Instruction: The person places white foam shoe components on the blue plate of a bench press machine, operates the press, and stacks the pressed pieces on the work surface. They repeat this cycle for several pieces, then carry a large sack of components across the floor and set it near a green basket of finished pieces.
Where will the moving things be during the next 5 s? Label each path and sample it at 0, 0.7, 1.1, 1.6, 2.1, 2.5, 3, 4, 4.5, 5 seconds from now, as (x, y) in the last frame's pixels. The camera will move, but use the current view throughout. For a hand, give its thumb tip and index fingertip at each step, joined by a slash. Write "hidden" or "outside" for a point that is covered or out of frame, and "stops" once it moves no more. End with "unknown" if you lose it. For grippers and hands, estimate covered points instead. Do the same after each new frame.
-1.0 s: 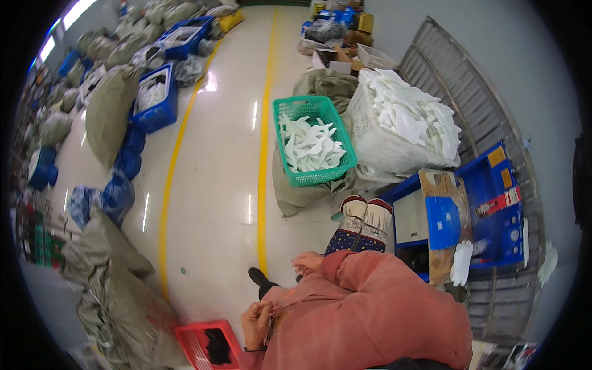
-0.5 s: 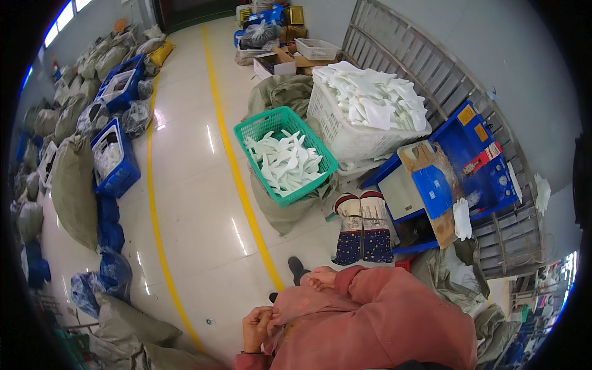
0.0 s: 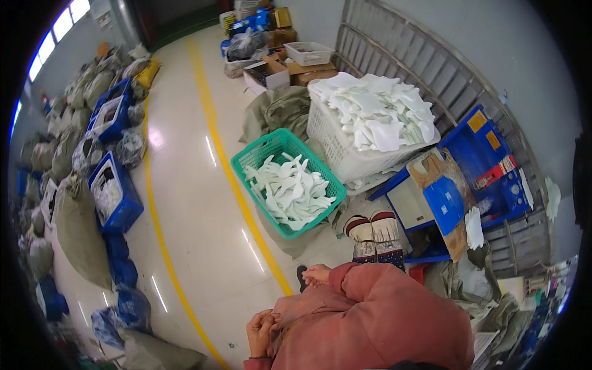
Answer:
large olive-green woven sack of foam pieces: (276, 112) (276, 112) (276, 112) (276, 112) (276, 112) (276, 112) (276, 112) (283, 99) (280, 96) (268, 93)
left hand: (270, 317)/(271, 311) (225, 249)/(230, 243) (208, 245)/(212, 231) (227, 254)/(227, 247) (232, 240)/(232, 234) (212, 202)/(216, 198) (169, 174)/(172, 173) (208, 104)/(210, 106) (251, 93)/(255, 93) (227, 82)/(229, 86)
right hand: (302, 273)/(304, 277) (290, 246)/(290, 251) (289, 255)/(290, 257) (301, 234)/(309, 240) (304, 232)/(308, 234) (324, 242)/(334, 243) (267, 164)/(277, 164) (260, 107)/(263, 114) (236, 90)/(239, 91) (252, 109)/(262, 110)

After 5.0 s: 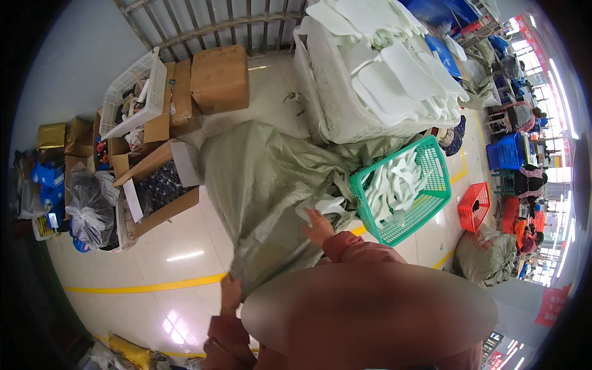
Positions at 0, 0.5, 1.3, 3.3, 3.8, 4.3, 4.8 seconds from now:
large olive-green woven sack of foam pieces: (270, 194) (271, 213) (287, 238) (174, 266) (172, 255) (176, 246) (181, 246)
left hand: (238, 276)/(238, 269) (308, 313)/(312, 307) (323, 320)/(322, 312) (169, 322)/(178, 312) (155, 306)/(163, 304) (155, 307)/(166, 305) (151, 319)/(144, 313)
right hand: (302, 226)/(305, 209) (315, 209)/(307, 188) (341, 226)/(333, 222) (140, 212)/(141, 210) (153, 224)/(153, 217) (162, 182)/(162, 174) (231, 248)/(230, 243)

